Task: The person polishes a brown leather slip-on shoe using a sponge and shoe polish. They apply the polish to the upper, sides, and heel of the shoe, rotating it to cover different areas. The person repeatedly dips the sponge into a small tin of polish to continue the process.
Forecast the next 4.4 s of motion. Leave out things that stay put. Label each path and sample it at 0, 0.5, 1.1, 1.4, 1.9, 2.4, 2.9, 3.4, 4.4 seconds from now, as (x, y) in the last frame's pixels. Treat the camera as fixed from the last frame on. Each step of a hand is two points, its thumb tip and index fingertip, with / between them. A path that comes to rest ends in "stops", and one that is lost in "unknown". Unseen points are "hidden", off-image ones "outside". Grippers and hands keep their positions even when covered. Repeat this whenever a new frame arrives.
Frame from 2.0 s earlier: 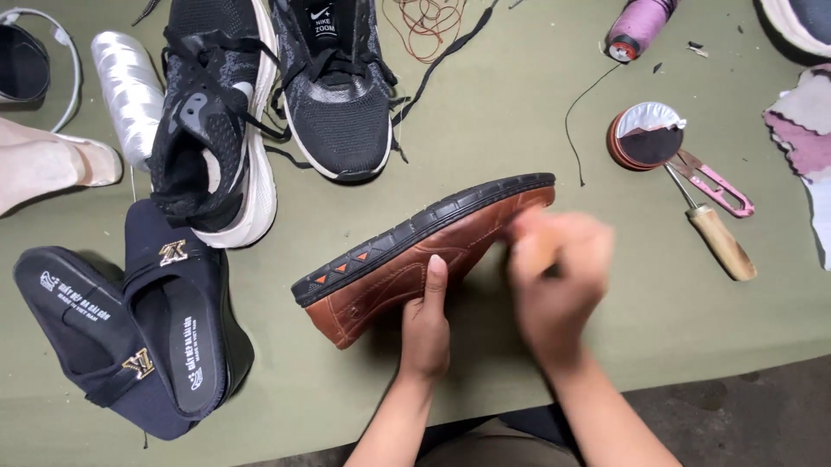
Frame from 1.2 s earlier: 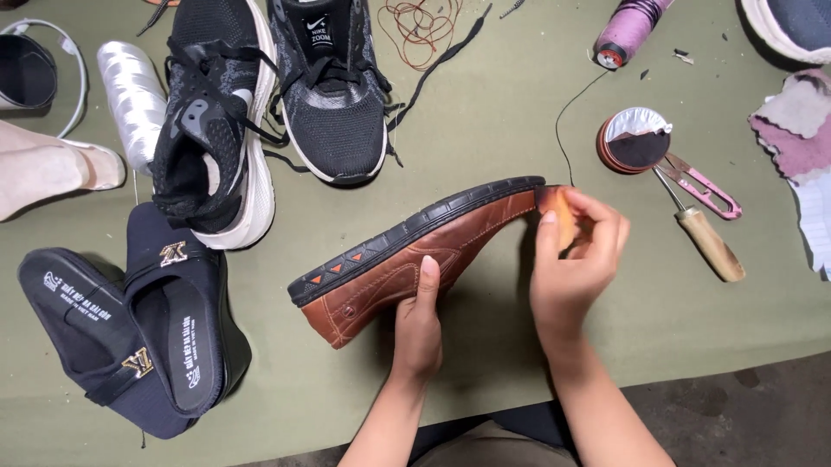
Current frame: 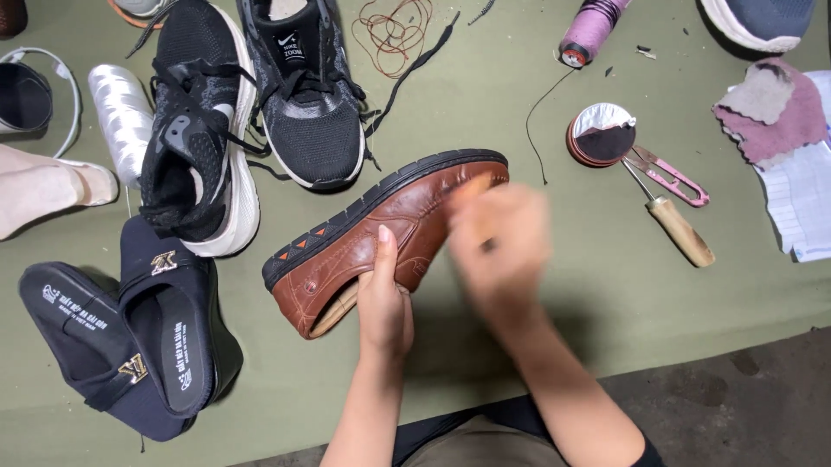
brown leather slip-on shoe: (386, 239) (388, 248) (396, 246) (396, 244) (398, 247) (396, 244) (398, 241) (396, 240) (405, 240)
orange polishing sponge: (470, 195) (491, 197) (500, 195) (499, 195) (495, 189) (487, 192) (482, 196) (467, 198) (472, 208)
left hand: (380, 225)/(394, 207) (393, 246)/(407, 226) (397, 248)/(404, 228) (397, 247)/(404, 227) (392, 249)/(403, 228) (392, 240)/(403, 222) (393, 237)/(401, 218) (432, 233)/(421, 201) (400, 228)/(434, 216)
right hand: (467, 210)/(459, 212) (491, 205)/(482, 199) (504, 207)/(489, 195) (503, 209)/(486, 199) (493, 204)/(480, 192) (492, 204)/(478, 198) (472, 207)/(464, 206) (456, 209)/(451, 211) (459, 218)/(449, 214)

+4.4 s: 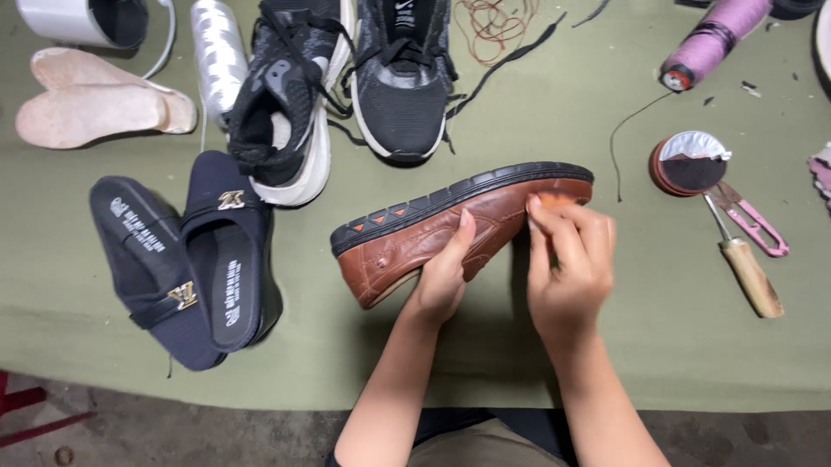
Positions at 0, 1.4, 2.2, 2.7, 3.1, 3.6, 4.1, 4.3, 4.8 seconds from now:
brown leather slip-on shoe: (454, 228) (428, 248) (407, 307) stops
orange polishing sponge: (554, 204) (724, 343) (746, 191) (737, 154) (672, 149) (641, 156) (644, 134) (634, 181) (632, 141)
small round shoe polish tin: (688, 163) (688, 163) (688, 163) (688, 163) (623, 175) (614, 180) stops
left hand: (464, 213)/(498, 208) (431, 247)/(418, 271) (474, 321)/(482, 311) (650, 307)/(653, 250) (641, 216)/(597, 136) (628, 214)/(580, 143) (633, 205)/(576, 143) stops
right hand: (537, 212)/(529, 206) (716, 344)/(746, 318) (739, 192)/(755, 171) (731, 155)/(745, 133) (667, 157)/(673, 125) (637, 175)/(626, 170) (636, 155)/(627, 140) (636, 202)/(625, 190) (631, 161)/(623, 145)

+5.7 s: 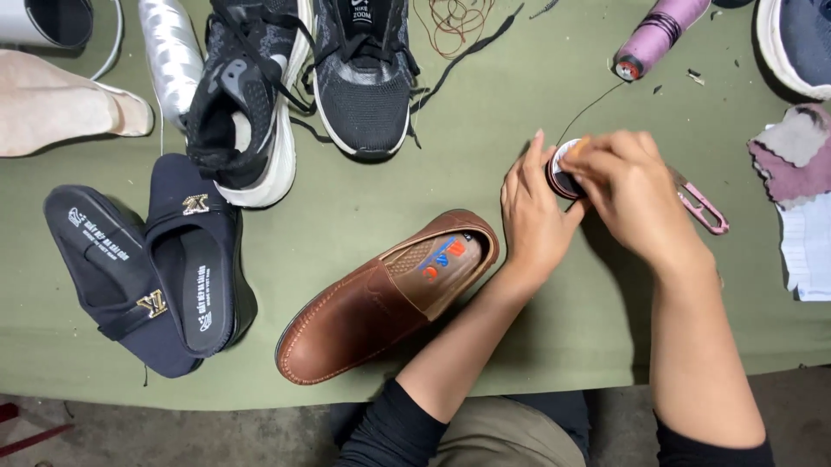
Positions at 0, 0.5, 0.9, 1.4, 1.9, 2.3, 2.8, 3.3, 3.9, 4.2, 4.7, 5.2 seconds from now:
brown leather slip-on shoe: (386, 298) (386, 298) (386, 298) (386, 298) (386, 298) (399, 298) (430, 250) (423, 225) (448, 190) stops
orange polishing sponge: (578, 153) (585, 180) (574, 179) (584, 168) (661, 234) (580, 262) (588, 244) (498, 230) (509, 203) (508, 200) (551, 198) (465, 227)
small round shoe polish tin: (571, 170) (578, 169) (580, 165) (578, 164) (588, 161) stops
left hand: (582, 194)/(539, 136) (584, 196)/(534, 139) (571, 190)/(535, 138) (577, 196)/(532, 136) (555, 369)/(531, 299) (365, 368)/(316, 314) (389, 340)/(349, 250) (372, 288)/(339, 247) (405, 271)/(361, 232) (426, 274)/(368, 219) (469, 384)/(459, 316) (380, 260)/(340, 219)
right hand: (575, 174)/(563, 161) (588, 194)/(578, 181) (575, 188)/(568, 178) (592, 167)/(582, 164) (695, 242)/(675, 198) (629, 268)/(590, 226) (607, 263)/(616, 208) (511, 247)/(511, 201) (521, 219)/(521, 174) (521, 218)/(520, 174) (574, 210)/(560, 163) (464, 229)/(465, 210)

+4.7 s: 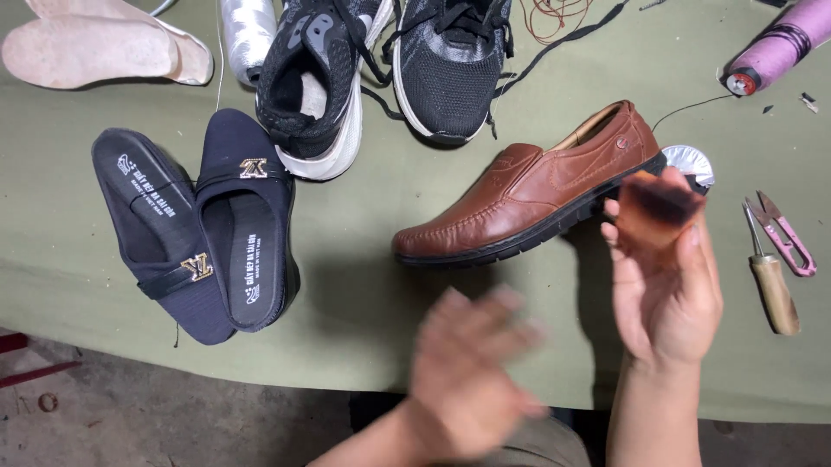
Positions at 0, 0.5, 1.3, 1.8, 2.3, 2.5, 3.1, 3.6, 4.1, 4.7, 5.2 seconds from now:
orange polishing sponge: (656, 215) (561, 235) (620, 206) (584, 214) (586, 216) (579, 217) (578, 213) (568, 220) (568, 221) (577, 216) (580, 205)
left hand: (546, 407)/(539, 331) (459, 258)/(416, 206) (458, 270)/(419, 221) stops
right hand: (689, 234)/(669, 178) (560, 237)/(565, 217) (611, 197)/(616, 194) (559, 212)/(569, 204) (568, 212)/(577, 212) (555, 215)/(561, 215) (553, 214)/(563, 210) (545, 222)/(550, 219) (544, 222)/(550, 220) (552, 215)/(561, 214) (557, 204)/(566, 201)

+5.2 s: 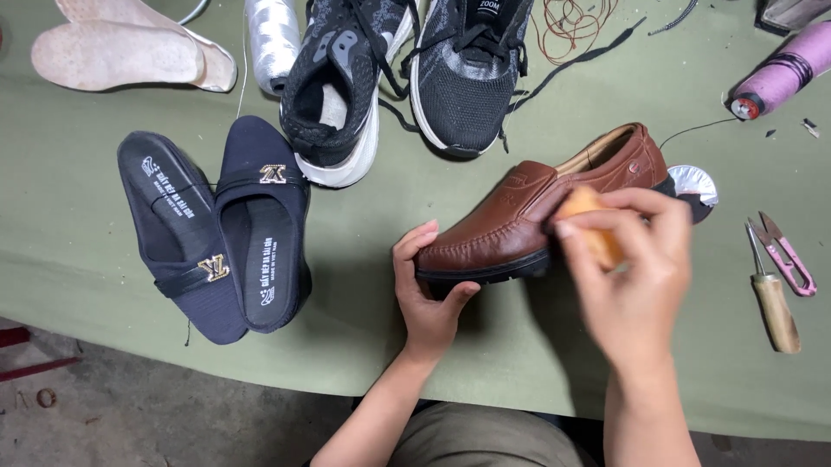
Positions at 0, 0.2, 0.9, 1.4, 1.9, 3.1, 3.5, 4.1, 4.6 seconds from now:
brown leather slip-on shoe: (545, 210) (545, 212) (545, 210) (540, 211) (492, 211) (487, 204) (487, 205) (489, 209) (489, 212)
orange polishing sponge: (588, 224) (568, 219) (714, 216) (632, 253) (562, 270) (561, 217) (563, 213) (551, 227) (569, 232)
left hand: (473, 288)/(434, 235) (472, 286)/(434, 237) (471, 268)/(436, 230) (502, 267)/(504, 196) (438, 272)/(460, 197) (512, 262)/(456, 170) (475, 254)/(460, 177) (455, 259)/(468, 181) (436, 257)/(465, 183)
right hand: (567, 222)/(575, 220) (552, 217)/(560, 211) (752, 209)/(749, 188) (717, 247)/(710, 206) (538, 302)/(584, 246) (532, 260)/(557, 236) (565, 229)/(562, 198) (532, 229)/(538, 219) (548, 225)/(549, 222)

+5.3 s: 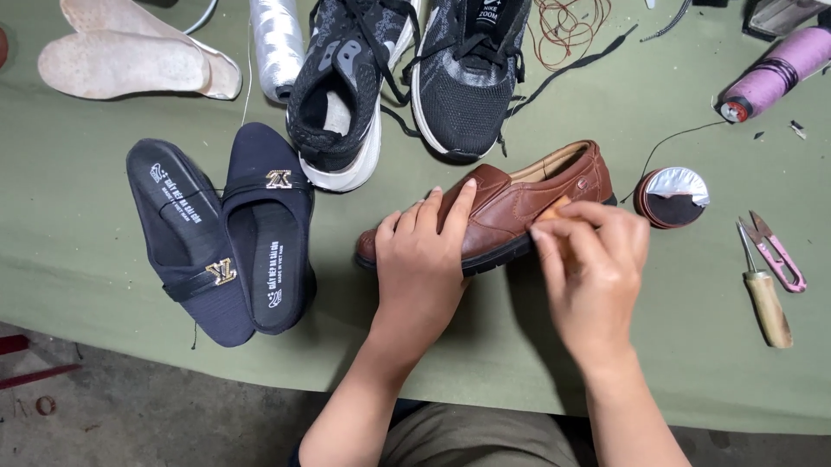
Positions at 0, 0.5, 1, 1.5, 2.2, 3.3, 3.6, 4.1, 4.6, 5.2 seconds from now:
brown leather slip-on shoe: (488, 215) (489, 214) (485, 217) (479, 208) (493, 248) (487, 271) stops
orange polishing sponge: (554, 217) (547, 216) (642, 207) (574, 192) (757, 230) (723, 189) (757, 201) (695, 227) (685, 223) (720, 232)
small round shoe polish tin: (671, 197) (671, 197) (671, 197) (671, 197) (671, 197) (680, 205) (690, 206) (695, 213) stops
left hand: (447, 265)/(468, 187) (460, 266)/(470, 186) (458, 278)/(469, 188) (510, 281)/(486, 216) (489, 319)/(452, 236) (675, 241)/(667, 169) (696, 240)/(666, 172) (678, 227)/(661, 180) (666, 219)/(664, 180) (693, 236)/(662, 179)
right hand: (541, 225)/(543, 225) (532, 232)/(537, 233) (632, 196)/(632, 197) (567, 208)/(561, 183) (755, 243)/(775, 213) (710, 211)/(714, 187) (742, 223)/(742, 203) (679, 236)/(681, 225) (682, 239)/(680, 225) (718, 232)/(711, 225)

